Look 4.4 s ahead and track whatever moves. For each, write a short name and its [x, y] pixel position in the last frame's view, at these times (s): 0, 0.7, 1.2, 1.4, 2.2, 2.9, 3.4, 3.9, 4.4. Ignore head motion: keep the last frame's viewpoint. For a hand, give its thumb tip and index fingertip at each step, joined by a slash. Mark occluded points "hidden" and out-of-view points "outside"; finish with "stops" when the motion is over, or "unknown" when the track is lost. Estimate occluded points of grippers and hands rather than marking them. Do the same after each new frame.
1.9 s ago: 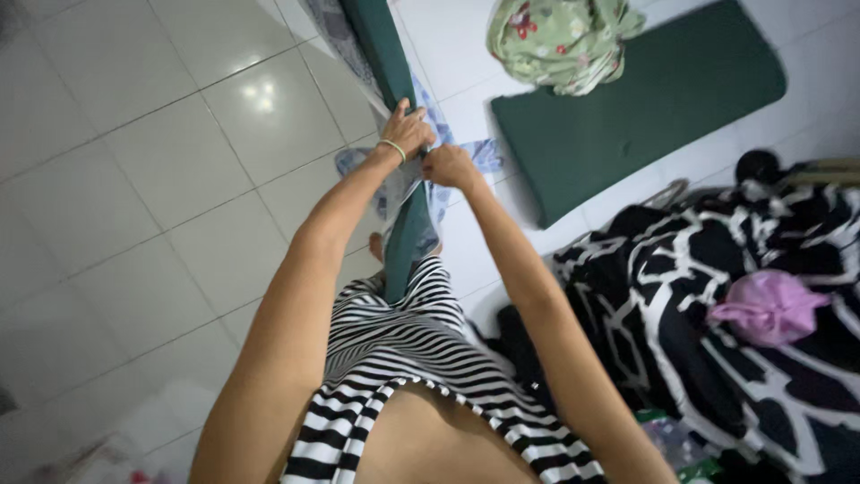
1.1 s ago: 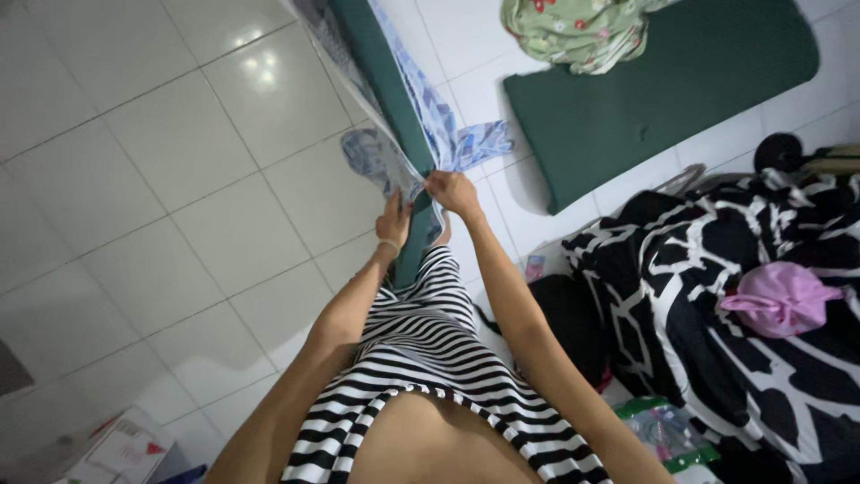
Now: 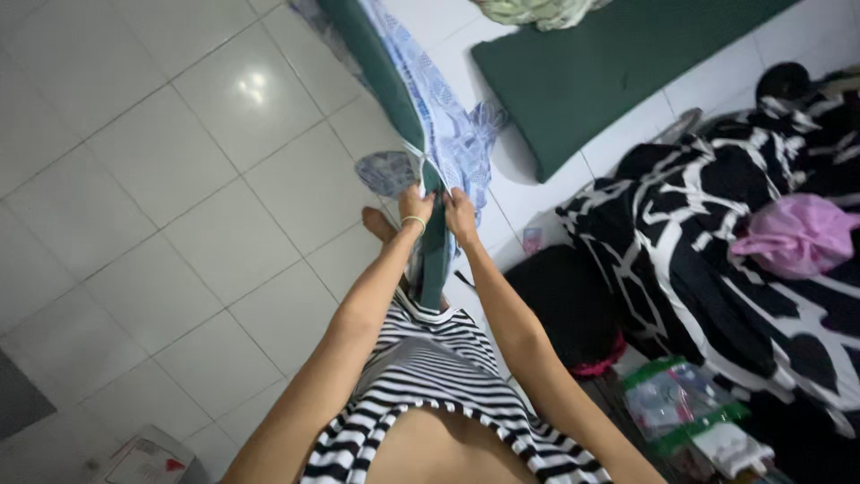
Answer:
dark green foam cushion pad: [410, 128] [406, 125] [329, 94] [305, 65] [314, 239] [283, 230] [218, 158] [339, 179] [412, 149]
blue patterned fabric cover: [454, 141] [459, 129] [388, 69] [401, 151] [292, 166] [346, 231] [301, 221] [382, 182] [357, 168]
left hand: [440, 189]/[425, 181] [421, 167]/[404, 145] [269, 77]/[221, 46] [249, 69]/[169, 44] [277, 234]/[279, 209] [228, 194]/[210, 205] [153, 122]/[134, 149] [363, 188]/[374, 185] [445, 247]/[453, 248]
right hand: [444, 189]/[448, 192] [432, 207]/[433, 194] [433, 121]/[418, 104] [436, 74]/[413, 47] [356, 268]/[346, 233] [461, 183]/[449, 160] [493, 223]/[492, 209] [436, 241]/[432, 253] [476, 238]/[483, 222]

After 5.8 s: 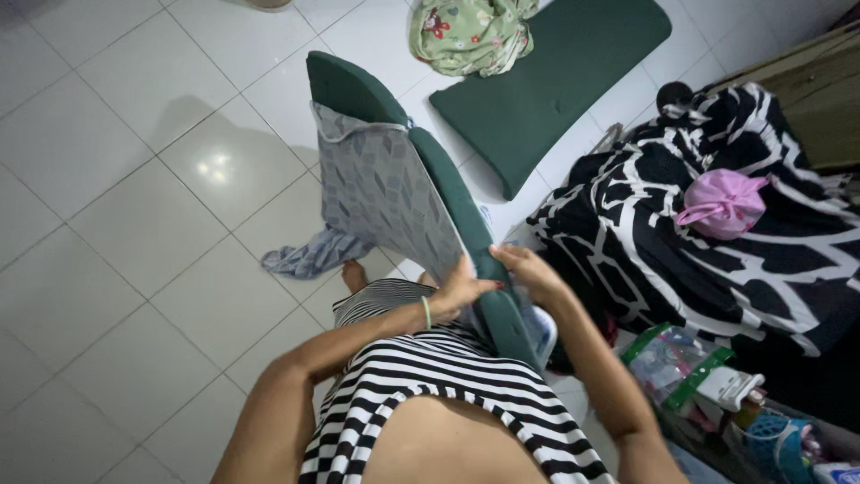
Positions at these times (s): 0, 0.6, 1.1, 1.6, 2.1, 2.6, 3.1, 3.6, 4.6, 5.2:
dark green foam cushion pad: [437, 168] [462, 184] [421, 199] [434, 175] [419, 196] [424, 194] [375, 177] [397, 227] [331, 164] [279, 111]
blue patterned fabric cover: [383, 195] [407, 216] [367, 205] [380, 200] [433, 177] [384, 190] [372, 199] [413, 169] [332, 97] [337, 134]
left hand: [504, 283]/[486, 250] [540, 319]/[520, 286] [425, 256]/[441, 232] [444, 216]/[445, 189] [448, 226]/[455, 207] [433, 213]/[436, 211] [421, 235]/[422, 231] [378, 188]/[386, 177] [295, 99]/[293, 105] [169, 9]/[202, 35]
right hand: [496, 250]/[493, 256] [485, 207]/[485, 213] [458, 209]/[460, 212] [483, 202]/[480, 201] [475, 228]/[467, 228] [463, 204]/[469, 215] [395, 195]/[381, 185] [384, 200]/[387, 199] [437, 228]/[430, 204] [461, 245]/[455, 181]

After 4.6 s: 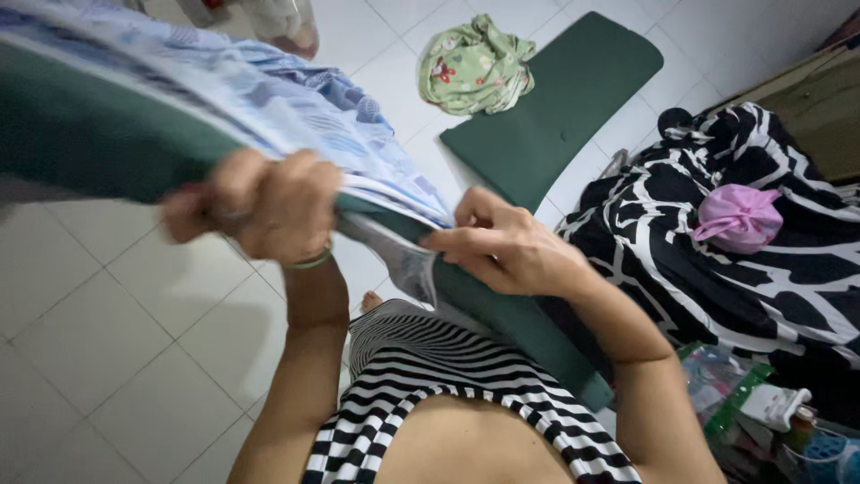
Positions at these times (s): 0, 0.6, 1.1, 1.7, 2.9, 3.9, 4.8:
dark green foam cushion pad: [356, 208] [307, 169] [403, 213] [420, 211] [406, 270] stops
blue patterned fabric cover: [356, 155] [356, 184] [380, 165] [399, 243] [416, 218] [413, 212] [407, 207]
left hand: [330, 159]/[325, 163] [226, 98]/[244, 114] [414, 245]/[406, 224] [452, 257]/[456, 253] [382, 255]/[387, 257] [387, 243]/[385, 253] [380, 247]/[382, 242]
right hand: [448, 257]/[440, 237] [469, 274]/[459, 217] [442, 238]/[439, 212] [462, 276]/[459, 265] [430, 299]/[421, 284] [407, 262]/[416, 240] [404, 242]/[411, 240]

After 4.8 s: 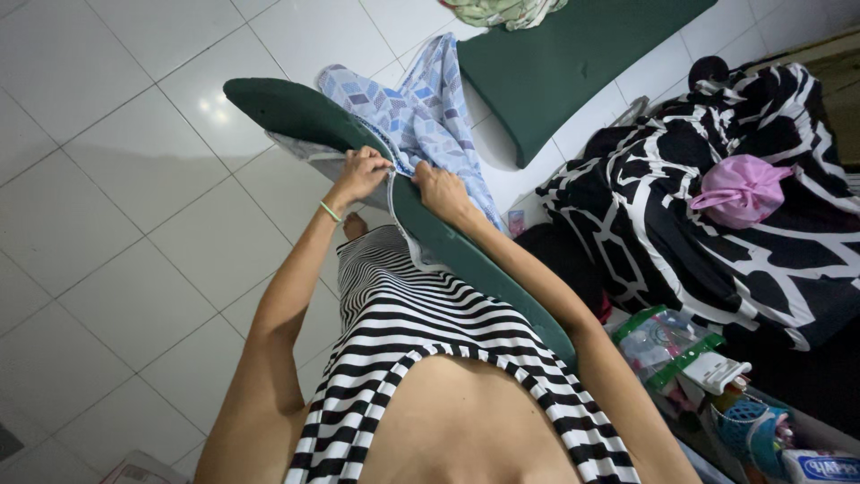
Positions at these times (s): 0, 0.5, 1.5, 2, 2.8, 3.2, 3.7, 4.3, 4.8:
dark green foam cushion pad: [407, 199] [404, 199] [455, 203] [479, 187] [476, 187] [487, 178] [473, 181] [464, 163] [462, 181]
blue patterned fabric cover: [423, 134] [421, 139] [409, 175] [425, 157] [428, 165] [419, 158] [501, 183] [417, 159] [414, 167]
left hand: [386, 174]/[389, 168] [397, 172]/[393, 168] [435, 217]/[441, 221] [455, 227]/[454, 215] [463, 233]/[461, 241] [487, 191]/[459, 153] [469, 204]/[472, 185] [462, 204]/[465, 192] [456, 230]/[460, 212]
right hand: [415, 176]/[423, 174] [397, 207]/[417, 188] [500, 250]/[499, 247] [530, 250]/[535, 251] [500, 234]/[503, 228] [531, 236]/[527, 228] [598, 198]/[591, 186] [501, 196]/[498, 199] [485, 272]/[488, 250]

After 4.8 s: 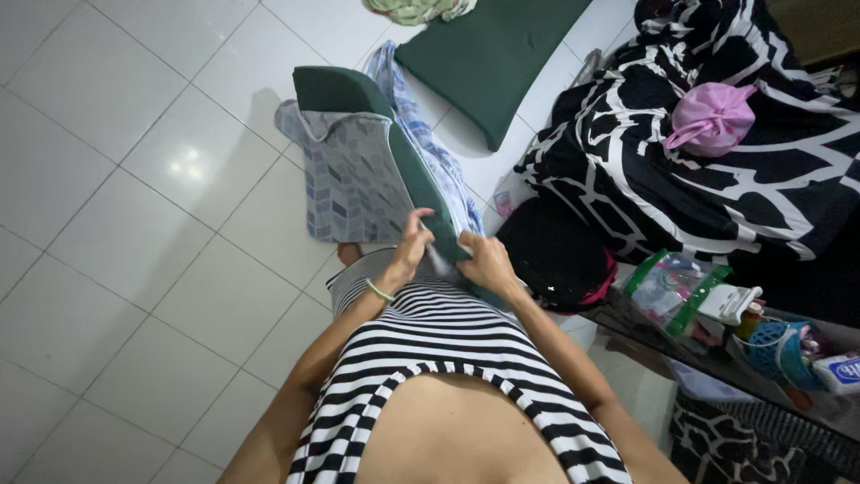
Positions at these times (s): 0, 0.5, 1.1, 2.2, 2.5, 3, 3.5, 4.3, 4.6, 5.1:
dark green foam cushion pad: [419, 181] [402, 184] [405, 171] [347, 202] [351, 207] [300, 193] [344, 203] [353, 212] stops
blue patterned fabric cover: [370, 181] [346, 171] [347, 164] [353, 161] [346, 155] [365, 163] [354, 145] [364, 150] stops
left hand: [430, 229]/[431, 211] [424, 209]/[413, 202] [415, 194]/[410, 192] [366, 216]/[368, 214] [369, 219]/[369, 215] [369, 202]/[352, 187] [342, 209]/[337, 211] [324, 181]/[323, 186] [327, 179]/[325, 182] [327, 189]/[328, 193]
right hand: [462, 264]/[461, 242] [453, 251]/[455, 247] [434, 184]/[437, 190] [395, 249]/[401, 256] [382, 203]/[388, 194] [355, 215]/[354, 211] [360, 209]/[359, 191] [367, 211]/[364, 198] stops

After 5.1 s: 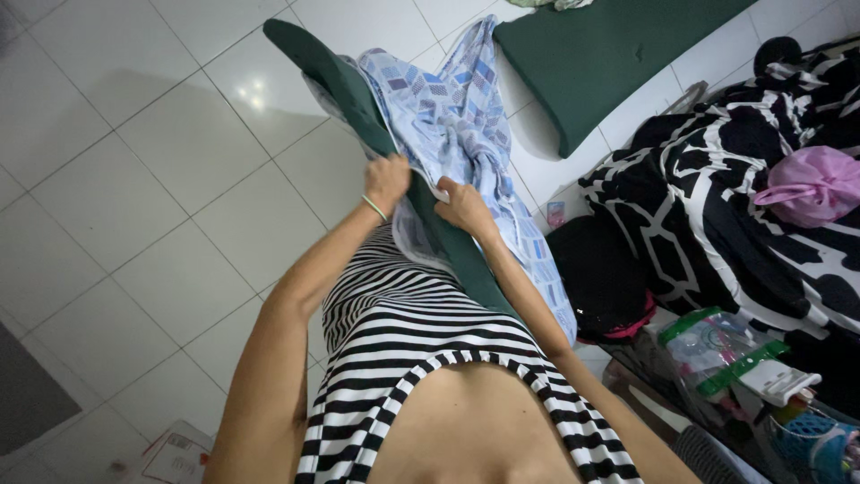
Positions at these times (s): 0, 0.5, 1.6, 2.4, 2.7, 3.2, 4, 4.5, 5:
dark green foam cushion pad: [419, 195] [395, 161] [421, 150] [390, 155] [397, 162] [386, 147] [371, 106] [408, 197] [457, 230]
blue patterned fabric cover: [457, 134] [456, 133] [439, 121] [424, 123] [428, 125] [421, 111] [381, 64] [416, 133] [450, 167]
left hand: [401, 163]/[400, 167] [421, 182]/[419, 186] [443, 187]/[439, 193] [425, 211]/[420, 208] [385, 188]/[394, 167] [389, 128]/[389, 134] [123, 51]/[127, 34] [235, 149]/[239, 157] [359, 192]/[345, 145]
right hand: [440, 205]/[439, 189] [441, 201]/[437, 187] [436, 178]/[438, 164] [408, 170]/[402, 165] [416, 178]/[419, 175] [398, 166]/[407, 162] [468, 249]/[475, 249] [486, 282]/[484, 276] [475, 246]/[472, 239]

